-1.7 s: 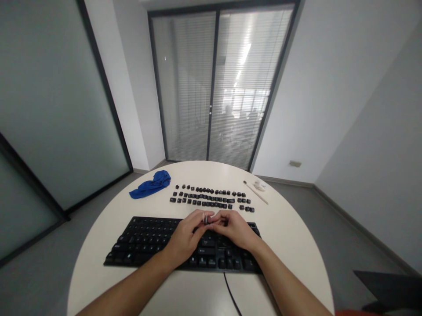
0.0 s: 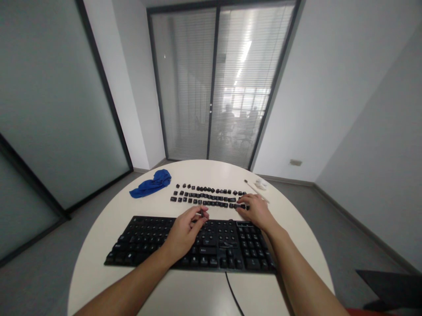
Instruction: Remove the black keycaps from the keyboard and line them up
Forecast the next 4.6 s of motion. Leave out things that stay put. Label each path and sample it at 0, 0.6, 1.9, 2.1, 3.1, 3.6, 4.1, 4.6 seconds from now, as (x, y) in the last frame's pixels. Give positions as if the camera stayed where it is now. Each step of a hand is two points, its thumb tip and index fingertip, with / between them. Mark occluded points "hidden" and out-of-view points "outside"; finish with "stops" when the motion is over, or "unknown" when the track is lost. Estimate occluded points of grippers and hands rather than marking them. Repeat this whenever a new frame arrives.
black keyboard: (192, 243) (192, 243) (192, 243) (192, 243) (237, 245) (243, 244) stops
wire keycap puller: (200, 213) (201, 211) (205, 215) (201, 214) (192, 212) (189, 211) (193, 205) (186, 201)
left hand: (205, 217)/(208, 212) (204, 215)/(207, 208) (203, 210)/(205, 205) (200, 207)/(202, 205) (194, 202)/(197, 200) (193, 202)/(195, 200) (191, 206)/(185, 181) (188, 203)/(193, 199)
right hand: (239, 208)/(238, 204) (238, 200)/(235, 199) (213, 220)/(213, 228) (208, 224)/(204, 226) (261, 271)/(242, 221) (193, 223)/(191, 221) (198, 216)/(195, 219) (209, 207)/(198, 214)

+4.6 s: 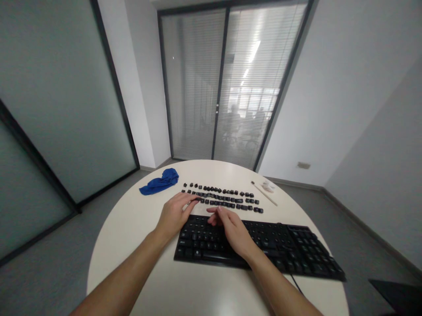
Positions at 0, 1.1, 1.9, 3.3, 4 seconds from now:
black keyboard: (253, 246) (265, 246) stops
wire keycap puller: (194, 200) (198, 210) (195, 213) stops
left hand: (196, 202)/(201, 198) (204, 209)/(198, 208) (198, 222)/(200, 219) (200, 230)/(203, 228) (199, 228)/(199, 227)
right hand: (218, 207)/(206, 213) (204, 224)/(201, 222) (205, 228)/(199, 222) (203, 230)/(198, 230) (204, 229)/(199, 230)

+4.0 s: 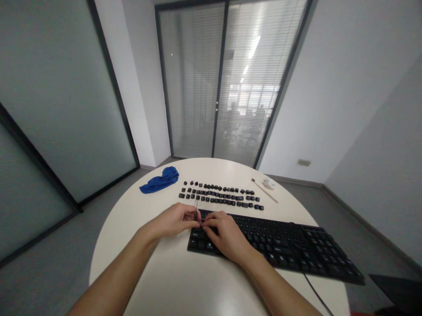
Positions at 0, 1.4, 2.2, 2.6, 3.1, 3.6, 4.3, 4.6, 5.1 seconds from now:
wire keycap puller: (197, 212) (194, 216) (200, 219) (199, 217) (201, 211) (194, 208) (185, 208) (186, 209) (191, 211)
left hand: (201, 225)/(201, 225) (199, 228)/(202, 227) (202, 228)/(204, 227) (207, 220)/(206, 225) (204, 198)/(199, 217) (200, 197)/(194, 214) (196, 207)/(193, 216) (196, 208)/(194, 217) (198, 209)/(195, 219)
right hand: (205, 227)/(200, 228) (205, 227)/(201, 228) (204, 228)/(202, 230) (205, 227)/(201, 229) (204, 229)/(200, 228) (203, 229)/(200, 227) (200, 238)/(196, 221) (200, 234)/(197, 222) (203, 227)/(198, 225)

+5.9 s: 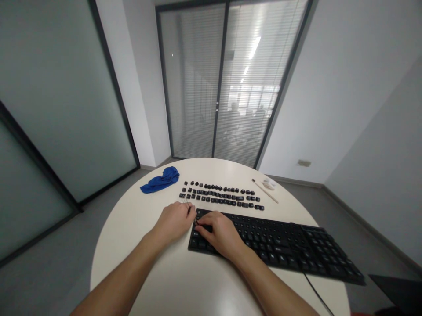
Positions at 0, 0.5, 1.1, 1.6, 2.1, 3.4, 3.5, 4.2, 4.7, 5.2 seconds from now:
wire keycap puller: (189, 210) (190, 210) (198, 214) (202, 215) (202, 214) (190, 210) (187, 209) (184, 209) (185, 208) (190, 210)
left hand: (193, 206)/(190, 215) (193, 207)/(191, 217) (199, 213)/(196, 222) (202, 215)/(198, 222) (203, 215)/(199, 223) (195, 206)/(193, 218) (194, 206)/(192, 219) (193, 209)/(190, 217) (193, 204)/(191, 217) (197, 203)/(195, 219)

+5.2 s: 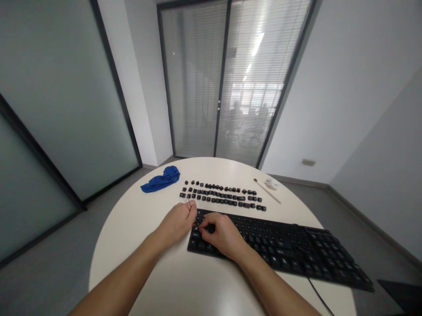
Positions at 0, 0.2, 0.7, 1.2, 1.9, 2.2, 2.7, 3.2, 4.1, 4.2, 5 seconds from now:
wire keycap puller: (190, 210) (193, 211) (197, 211) (196, 211) (197, 214) (194, 214) (192, 210) (199, 217) (189, 216) (190, 216) (193, 216)
left hand: (197, 203)/(195, 219) (199, 204)/(198, 217) (202, 206)/(200, 215) (200, 206)/(199, 216) (200, 210)/(200, 218) (198, 209)/(198, 219) (196, 206)/(197, 217) (201, 212)/(200, 218) (194, 211)/(195, 221) (196, 210)/(198, 222) (198, 211)/(198, 224)
right hand: (204, 231)/(200, 231) (205, 230)/(200, 232) (206, 231)/(201, 234) (203, 239)/(198, 220) (205, 228)/(200, 227) (206, 228)/(201, 226) (205, 227)/(202, 230) (205, 229)/(202, 231) (204, 230)/(200, 228) stops

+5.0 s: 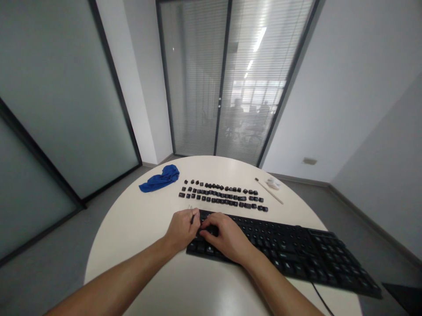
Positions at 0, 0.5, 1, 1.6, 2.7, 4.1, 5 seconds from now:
wire keycap puller: (193, 218) (191, 217) (182, 205) (186, 210) (160, 200) (159, 200) (188, 213)
wide black keycap: hidden hidden (198, 222) (198, 224) (183, 201) (178, 198) (178, 200)
left hand: (198, 212)/(198, 225) (196, 211)/(197, 226) (187, 201)/(192, 216) (192, 204)/(197, 217) (162, 190)/(167, 203) (162, 190)/(166, 203) (194, 207)/(194, 219)
right hand: (203, 233)/(202, 230) (195, 240)/(199, 229) (196, 241)/(200, 229) (202, 229)/(200, 224) (186, 203)/(185, 200) (182, 200)/(184, 198) (215, 259)/(212, 226)

